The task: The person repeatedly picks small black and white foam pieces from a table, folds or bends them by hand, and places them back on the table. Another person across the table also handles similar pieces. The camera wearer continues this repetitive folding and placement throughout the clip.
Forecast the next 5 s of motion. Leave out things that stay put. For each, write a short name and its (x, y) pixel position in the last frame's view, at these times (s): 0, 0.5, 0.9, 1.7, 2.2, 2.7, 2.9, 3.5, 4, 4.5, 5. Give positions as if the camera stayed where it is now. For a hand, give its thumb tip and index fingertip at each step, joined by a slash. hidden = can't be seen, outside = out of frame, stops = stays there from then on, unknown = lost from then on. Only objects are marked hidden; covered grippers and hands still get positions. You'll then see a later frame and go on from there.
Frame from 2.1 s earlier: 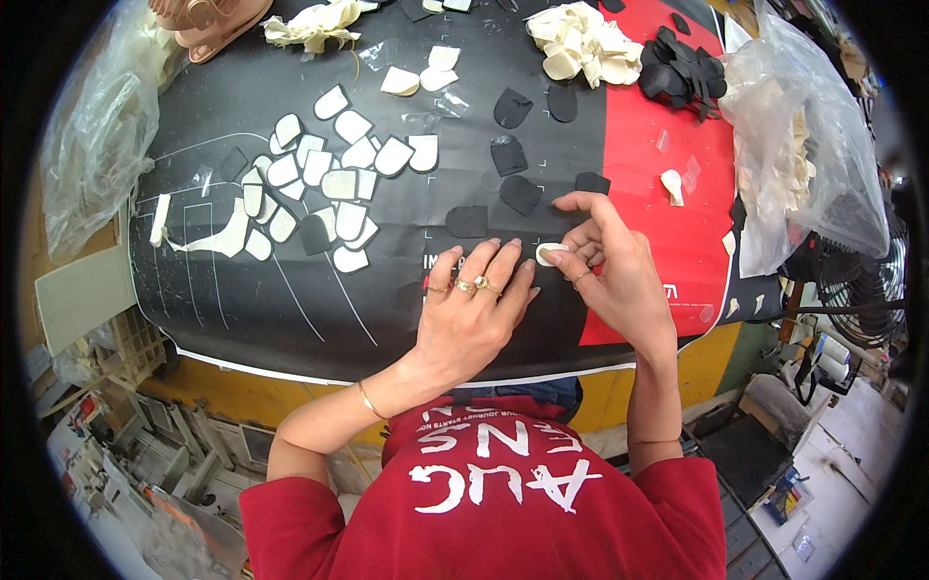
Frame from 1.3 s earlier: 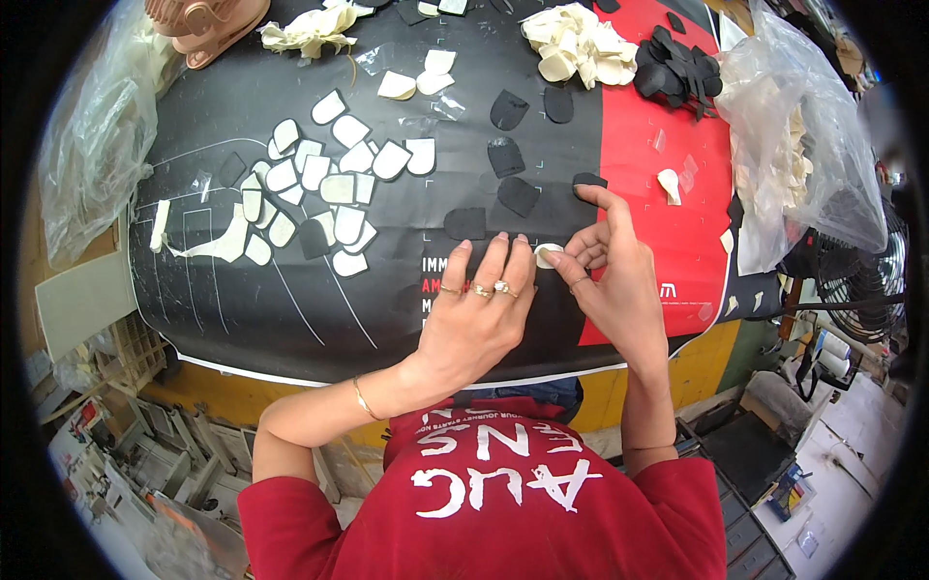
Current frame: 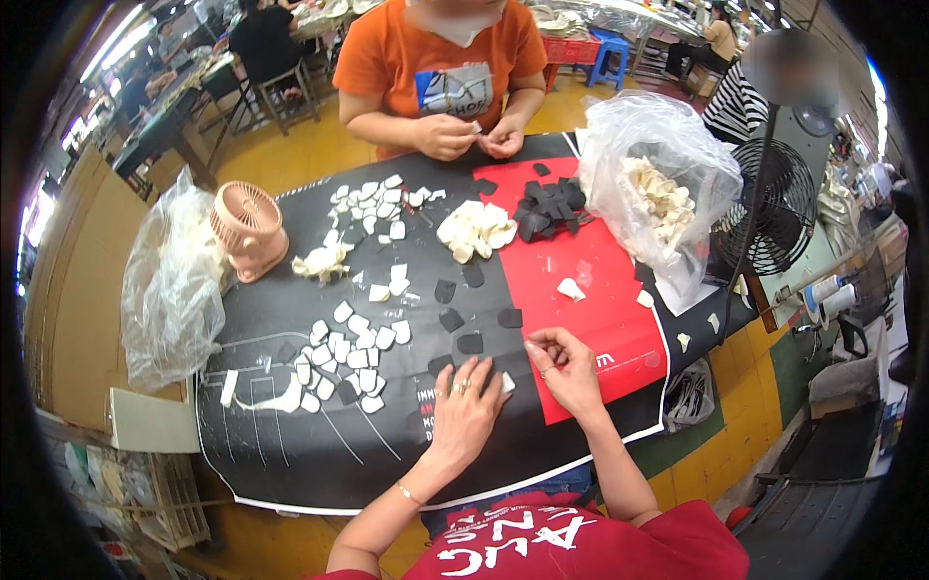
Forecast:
white foam piece: (570, 289) (565, 283) (521, 338) (480, 339) (527, 363) (516, 362) (507, 369) (532, 385) (538, 374) (498, 381) (505, 366)
black foam piece: (469, 344) (469, 344) (469, 344) (469, 344) (469, 344) (469, 344) (469, 344) (469, 344) (474, 356) (495, 363) (495, 363)
left hand: (502, 396)/(498, 380) (396, 380)/(374, 357) (538, 382)/(510, 353) (471, 356)/(480, 351) (488, 383)/(485, 367) (501, 379)/(496, 374) (510, 386)/(503, 383) (531, 400)/(526, 392) (507, 407)/(487, 366) (492, 405)/(480, 385) (496, 399)/(484, 378)
right hand: (530, 347)/(533, 341) (570, 291)/(576, 283) (532, 347)/(521, 341) (550, 339)/(571, 302) (527, 370)/(520, 362) (515, 375)/(505, 364) (512, 380)/(503, 367) (539, 401)/(535, 385) (543, 374)/(541, 361) (509, 379)/(511, 373) (518, 369)/(519, 361)

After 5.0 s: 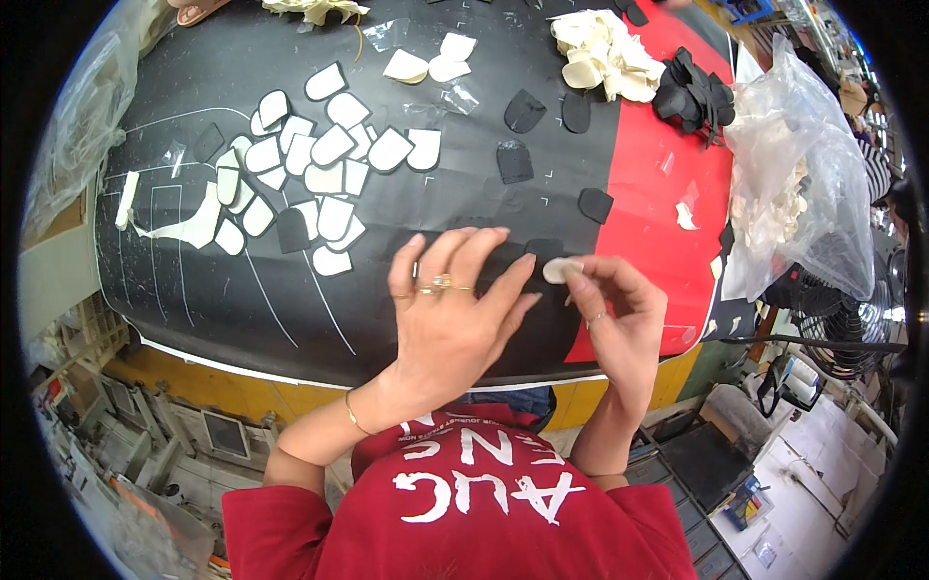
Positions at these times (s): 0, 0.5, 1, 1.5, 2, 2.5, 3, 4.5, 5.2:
white foam piece: (559, 270) (543, 257) (539, 254) (536, 251) (529, 248) (508, 239) (476, 239) hidden hidden
black foam piece: (543, 254) (531, 255) (531, 253) (532, 253) (528, 250) (507, 244) (474, 244) hidden hidden
left hand: (520, 304)/(521, 271) (513, 299)/(515, 267) (511, 299)/(518, 261) (505, 297)/(517, 256) (498, 289)/(507, 250) (492, 273)/(493, 244) (454, 255)/(461, 249) (550, 76)/(563, 49) (553, 157)/(593, 134)
right hand: (567, 277)/(570, 263) (553, 261)/(555, 251) (550, 260)/(553, 249) (537, 256)/(574, 220) (543, 243)/(577, 217) (557, 229)/(579, 207) (543, 236)/(550, 225) (583, 91)/(594, 40) (609, 185)/(589, 163)

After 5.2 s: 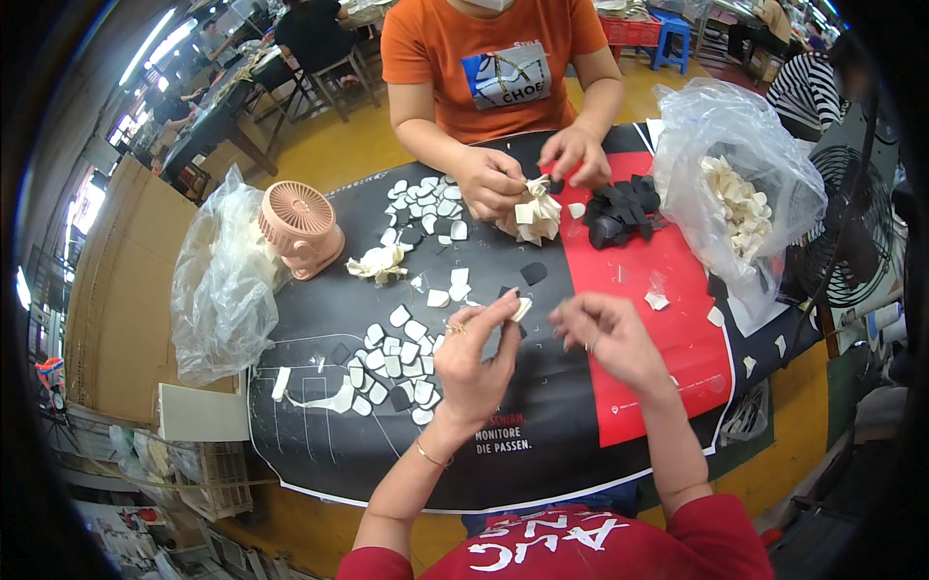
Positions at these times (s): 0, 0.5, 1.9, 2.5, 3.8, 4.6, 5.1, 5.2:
white foam piece: (521, 307) (584, 376) (568, 388) (570, 388) (572, 388) (579, 388) (587, 388) (592, 387)
left hand: (511, 319)/(512, 299) (576, 392)/(579, 369) (559, 399)/(562, 383) (560, 397)/(561, 383) (564, 398)/(565, 383) (567, 395)/(567, 383) stops
right hand: (554, 317)/(545, 310) (601, 378)/(587, 368) (865, 354)/(873, 335) (850, 354)/(855, 340) (869, 331)/(872, 315) (593, 397)/(587, 389) (601, 393)/(595, 393) (609, 393)/(603, 394)

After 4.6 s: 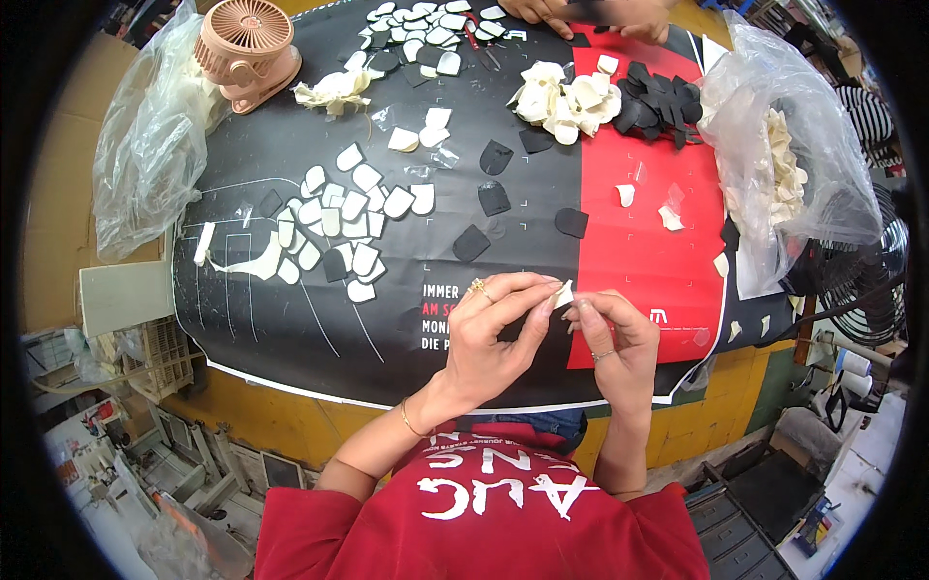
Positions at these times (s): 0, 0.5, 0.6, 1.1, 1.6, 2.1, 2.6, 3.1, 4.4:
white foam piece: (563, 294) (574, 296) (580, 297) (613, 292) (557, 299) (488, 273) (460, 277) (459, 276) (482, 270)
black foam piece: (470, 244) (470, 244) (470, 244) (470, 244) (470, 244) (470, 244) (471, 277) (470, 277) (483, 275)
left hand: (546, 300)/(552, 285) (554, 302)/(560, 288) (553, 300)/(559, 286) (582, 309)/(570, 258) (544, 306)/(547, 292) (483, 324)/(477, 276) (479, 328)/(476, 294) (479, 326)/(477, 290) (468, 315)/(475, 282)
right hand: (577, 311)/(571, 298) (587, 309)/(579, 306) (596, 311)/(588, 310) (612, 321)/(618, 306) (544, 318)/(558, 278) (511, 271)/(507, 265) (497, 273)/(497, 266) (496, 274)/(499, 269) (502, 250)/(531, 217)

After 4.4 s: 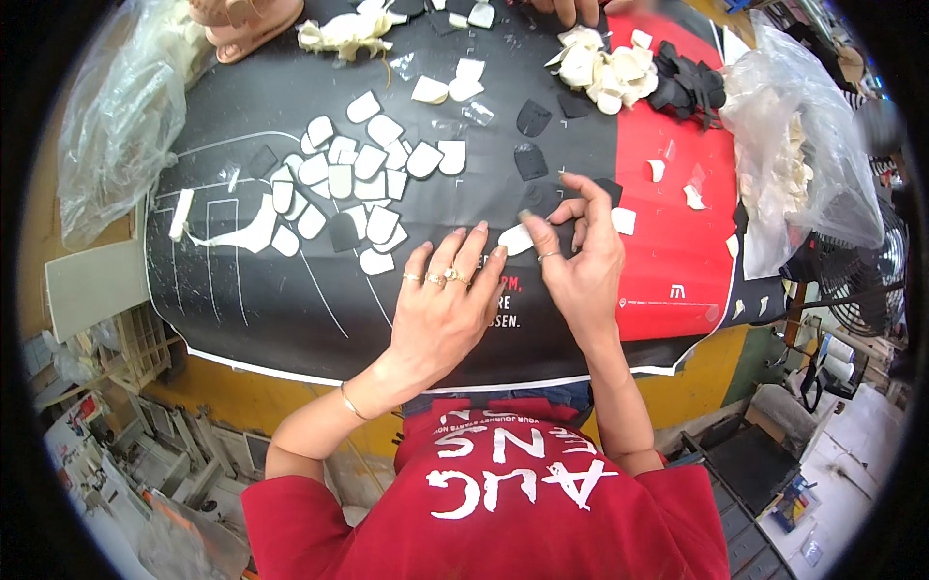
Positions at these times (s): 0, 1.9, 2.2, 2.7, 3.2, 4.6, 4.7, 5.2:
white foam piece: (515, 239) (406, 211) stops
white foam piece: hidden (587, 275) (613, 271) (586, 271) (543, 254) (541, 247) (540, 246) (545, 236)
black foam piece: (531, 162) (531, 162) (531, 162) (537, 241) (529, 256) (540, 250) (539, 249) (545, 240)
left hand: (487, 286)/(499, 251) (557, 300)/(582, 294) (570, 298)/(598, 252) (542, 261)/(526, 244) (509, 282)/(520, 253) (515, 283)/(520, 256) (513, 283)/(519, 256) (525, 250)/(525, 241)
right hand: (530, 217)/(562, 185) (598, 325)/(608, 287) (618, 281)/(613, 265) (596, 278)/(595, 261) (549, 255)/(552, 247) (546, 247)/(582, 212) (553, 237)/(588, 210) (597, 234)/(631, 205)

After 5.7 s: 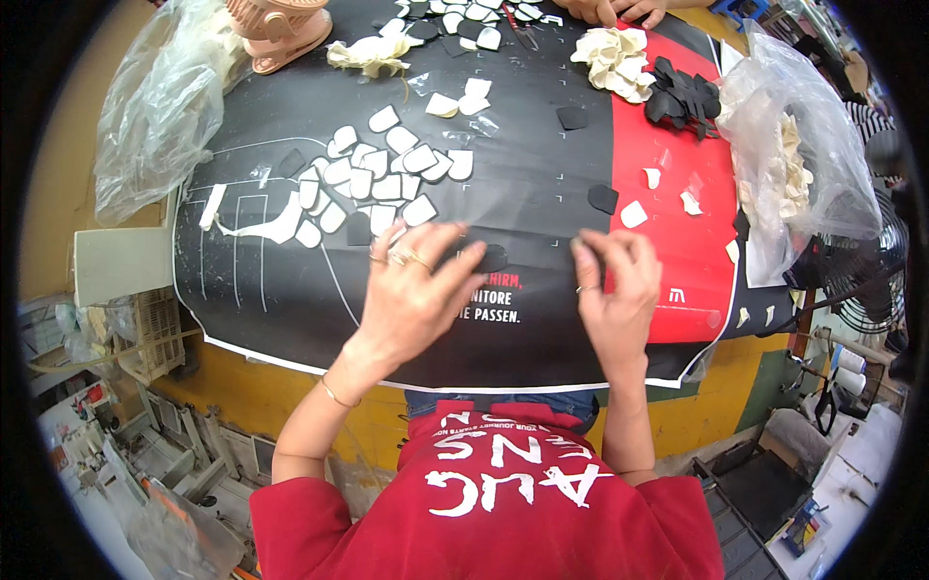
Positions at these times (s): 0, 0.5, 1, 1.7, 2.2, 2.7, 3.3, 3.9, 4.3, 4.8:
white foam piece: (633, 215) (620, 227) (590, 288) (574, 277) (550, 289) (548, 309) (539, 299) (542, 273) stops
left hand: (469, 277)/(474, 251) (547, 258)/(524, 252) (567, 314)/(573, 300) (559, 306)/(563, 293) (508, 307)/(525, 296) (505, 312)/(525, 297) (507, 311)/(516, 300) (526, 301)/(534, 289) stops
right hand: (581, 251)/(588, 239) (626, 224)/(638, 219) (600, 282)/(604, 277) (556, 313)/(578, 287) (660, 247)/(665, 237) (557, 311)/(565, 259) (543, 327)/(543, 311) (548, 306)/(554, 281) stops

